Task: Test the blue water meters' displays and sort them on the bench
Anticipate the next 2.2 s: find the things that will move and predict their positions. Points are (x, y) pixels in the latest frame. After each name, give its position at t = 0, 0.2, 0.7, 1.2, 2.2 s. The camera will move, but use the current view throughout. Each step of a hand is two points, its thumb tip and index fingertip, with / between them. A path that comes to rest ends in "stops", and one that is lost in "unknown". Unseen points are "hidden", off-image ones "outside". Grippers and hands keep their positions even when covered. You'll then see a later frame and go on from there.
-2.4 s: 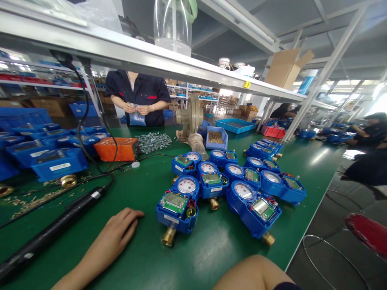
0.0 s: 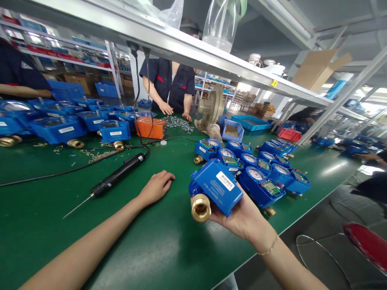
blue water meter: (216, 187) (218, 180) (202, 185) (204, 174) (207, 173)
right hand: (228, 176)/(206, 182) (230, 172)/(207, 174) (212, 175)/(202, 177) (213, 165)/(206, 167) (217, 164)/(207, 169)

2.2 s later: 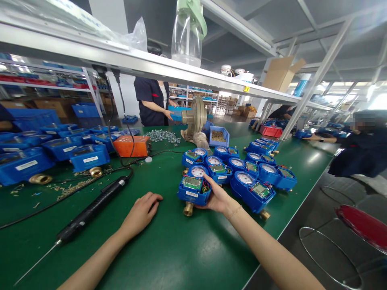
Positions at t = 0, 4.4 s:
left hand: (158, 203)/(163, 200) (165, 192)/(167, 190)

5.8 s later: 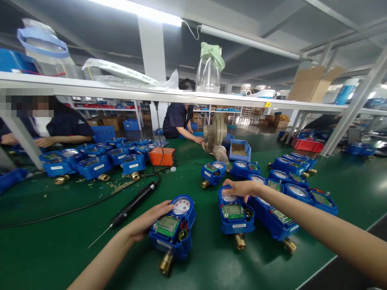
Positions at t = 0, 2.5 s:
blue water meter: (174, 226) (191, 244)
blue water meter: (233, 211) (235, 190)
left hand: (172, 203)/(172, 201) (184, 210)/(190, 218)
right hand: (223, 191)/(223, 188) (205, 224)/(205, 216)

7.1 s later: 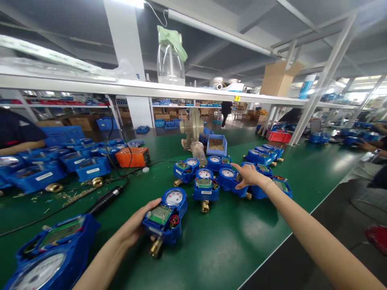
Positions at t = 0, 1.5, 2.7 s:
blue water meter: (51, 254) (51, 254) (34, 277)
blue water meter: (166, 214) (173, 201) (173, 201)
blue water meter: (233, 179) (235, 199) outside
left hand: (162, 200)/(167, 204) (161, 240)/(161, 239) (7, 279)/outside
right hand: (238, 189)/(232, 163) (229, 191)/(236, 192) (115, 270)/outside

